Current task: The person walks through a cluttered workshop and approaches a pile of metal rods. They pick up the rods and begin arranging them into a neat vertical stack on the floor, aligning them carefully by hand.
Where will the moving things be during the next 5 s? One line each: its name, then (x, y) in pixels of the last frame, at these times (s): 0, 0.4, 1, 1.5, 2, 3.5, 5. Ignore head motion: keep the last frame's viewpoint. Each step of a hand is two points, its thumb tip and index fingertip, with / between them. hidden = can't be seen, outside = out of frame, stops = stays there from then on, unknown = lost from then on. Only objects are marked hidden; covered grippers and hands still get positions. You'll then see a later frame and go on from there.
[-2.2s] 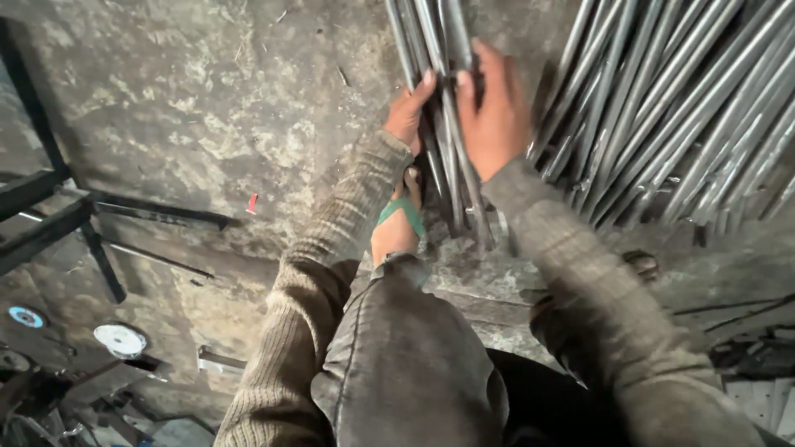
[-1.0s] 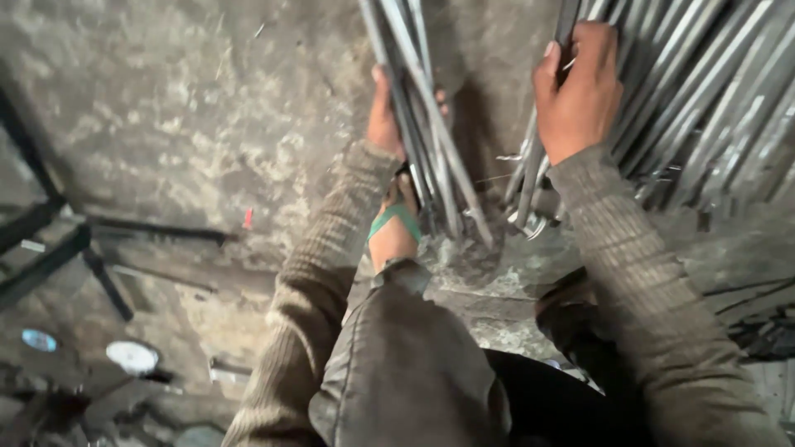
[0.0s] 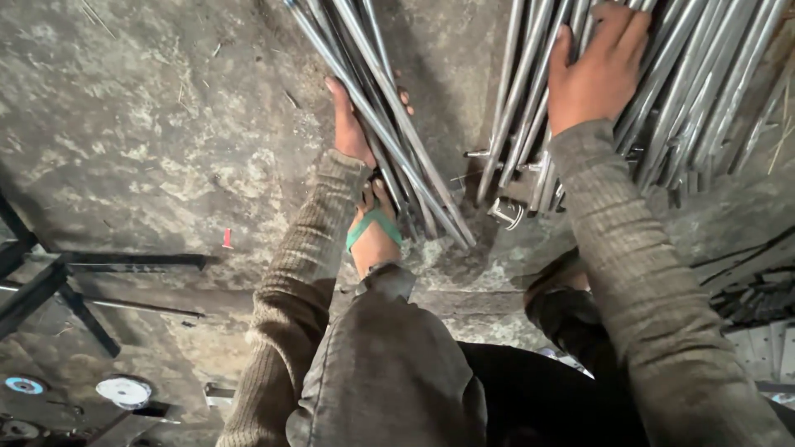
bundle of steel rods: (370, 106) (374, 107) (382, 106) (365, 108) (384, 118) (207, 169) (183, 196)
steel rod with pegs: (358, 99) (365, 105) (376, 103) hidden hidden hidden hidden
steel rod with pegs: (578, 75) (560, 73) (408, 82) (351, 107) (368, 120) hidden hidden
left hand: (324, 84)/(395, 72) (322, 81)/(397, 70) (334, 75)/(396, 70) (319, 94)/(392, 78) (331, 94)/(400, 85) (171, 163)/(183, 144) (303, 154)/(91, 103)
right hand: (567, 41)/(597, 21) (553, 47)/(596, 7) (411, 96)/(414, 55) (454, 90)/(468, 59) (549, 49)/(566, 31) (275, 141)/(241, 109) (508, 20)/outside

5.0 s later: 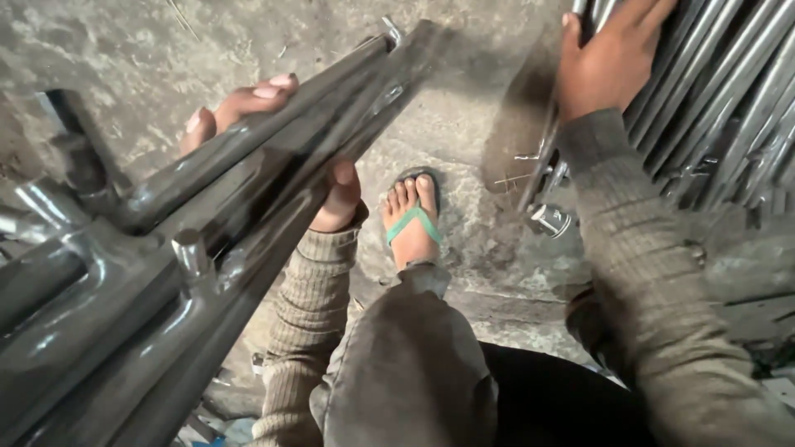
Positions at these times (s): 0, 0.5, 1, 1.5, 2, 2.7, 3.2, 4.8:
bundle of steel rods: (248, 192) (242, 200) (241, 175) (246, 178) (249, 176) (240, 191) (271, 186) (272, 177)
steel rod with pegs: (568, 62) (524, 50) (272, 176) hidden hidden hidden hidden hidden
steel rod with pegs: hidden hidden (564, 55) (564, 55) (551, 54) (408, 70) (334, 202) (336, 202)
left hand: (349, 160)/(184, 112) (335, 179)/(185, 110) (342, 180)/(158, 96) (341, 172)/(248, 99) (335, 159)/(171, 109) (342, 166)/(189, 113) (194, 156)/(247, 80) (368, 173)/(244, 103)
right hand: (566, 25)/outside (517, 50)/(540, 30) (336, 158)/(325, 135) (381, 160)/(322, 131) (551, 33)/(574, 20) (426, 88)/(436, 59) (389, 146)/(349, 122) unknown

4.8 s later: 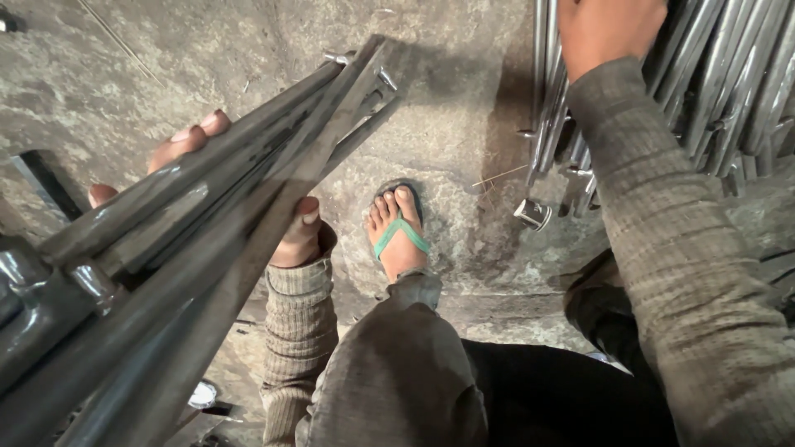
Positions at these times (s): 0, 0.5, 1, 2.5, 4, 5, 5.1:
bundle of steel rods: (224, 211) (219, 214) (228, 210) (238, 204) (243, 159) outside outside
left hand: (320, 194)/(186, 145) (315, 187)/(185, 145) (221, 212)/(178, 142) (311, 272)/(284, 161) (333, 143)/(304, 117) outside outside

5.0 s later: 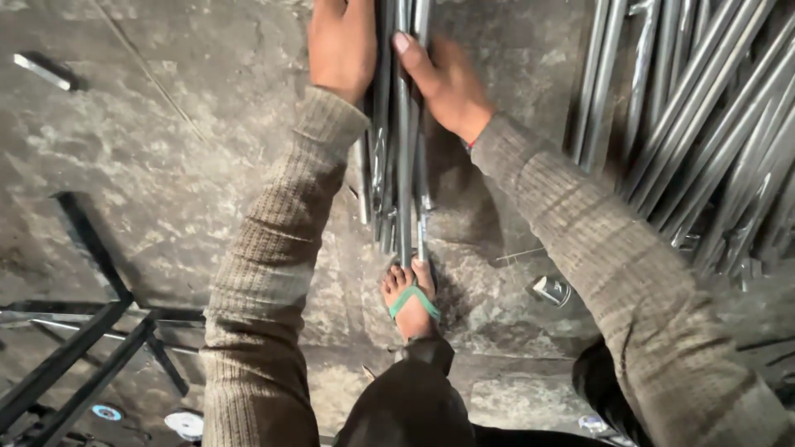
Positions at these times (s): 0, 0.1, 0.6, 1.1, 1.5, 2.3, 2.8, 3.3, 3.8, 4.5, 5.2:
bundle of steel rods: (395, 75) (401, 77) outside outside outside outside outside (407, 24) (413, 56) (430, 81) (430, 81)
pair of steel rods: (602, 62) (602, 62) (602, 62) (602, 62) (602, 62) (602, 62) (602, 62) (602, 62) (602, 62) (598, 103) (582, 88)
left hand: outside outside (349, 6)/outside outside outside (369, 16)/(332, 12) (364, 11)/outside (360, 36)/(339, 29) (373, 32)/(348, 42) (512, 116)/(510, 66) (495, 51)/(491, 20)
right hand: (403, 41)/(410, 56) (410, 39)/(414, 50) (409, 12)/(437, 3) (408, 12)/outside outside (431, 24)/outside (411, 51)/(446, 5) (444, 88)/(478, 33) (455, 112)/(495, 37) (572, 129)/(619, 114) (567, 109)/(596, 89)

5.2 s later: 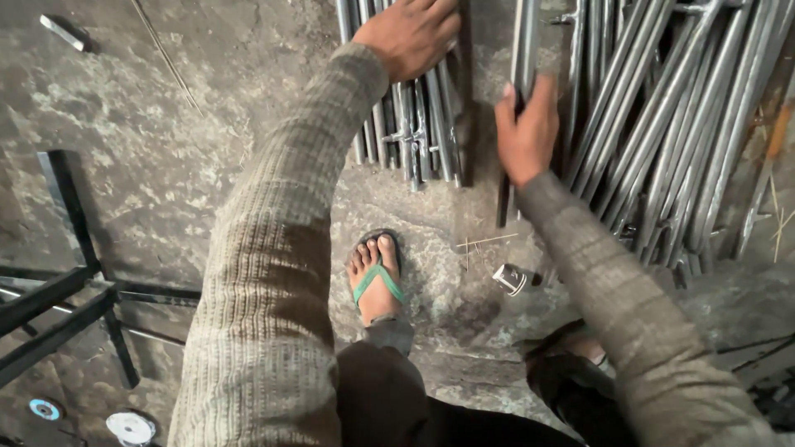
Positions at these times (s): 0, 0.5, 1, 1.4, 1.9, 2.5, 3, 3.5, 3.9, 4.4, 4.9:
pair of steel rods: (519, 75) (463, 51) (463, 61) hidden hidden hidden hidden hidden hidden hidden hidden
pair of steel rods: hidden hidden hidden (612, 120) (581, 121) (507, 124) (522, 62) (492, 43) (491, 50) stops
left hand: (450, 45)/(447, 20) (426, 44)/(436, 15) (440, 55)/(458, 20) (482, 64)/(488, 36) (531, 131)/(520, 111) (533, 78)/(514, 82) (514, 14)/(508, 6) (490, 70)/(487, 22) (496, 64)/(494, 13) (481, 45)/(494, 4) (470, 47)/(492, 4)
right hand: (506, 90)/(530, 75) outside (480, 33)/(476, 13) (589, 92)/(643, 70) (567, 108)/(601, 102) (494, 124)/(522, 101) (502, 58)/(527, 37) (508, 18)/(497, 25) (471, 42)/(496, 4) (505, 8)/outside (497, 6)/outside

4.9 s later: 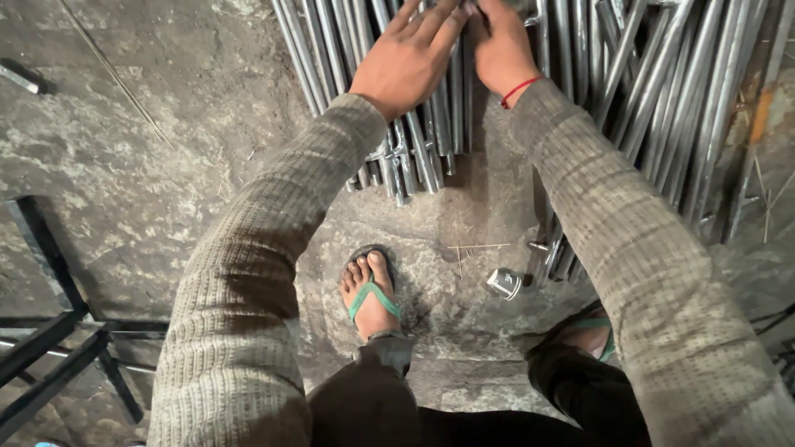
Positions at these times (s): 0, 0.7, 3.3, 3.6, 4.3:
steel rod with pegs: (545, 62) (555, 118) (405, 69) hidden hidden
pair of steel rods: hidden hidden hidden (611, 125) (609, 166)
left hand: (444, 53)/(463, 9) (552, 156)/(542, 135) (396, 17)/(387, 21) unknown
right hand: (468, 8)/outside (595, 155)/(656, 130) unknown

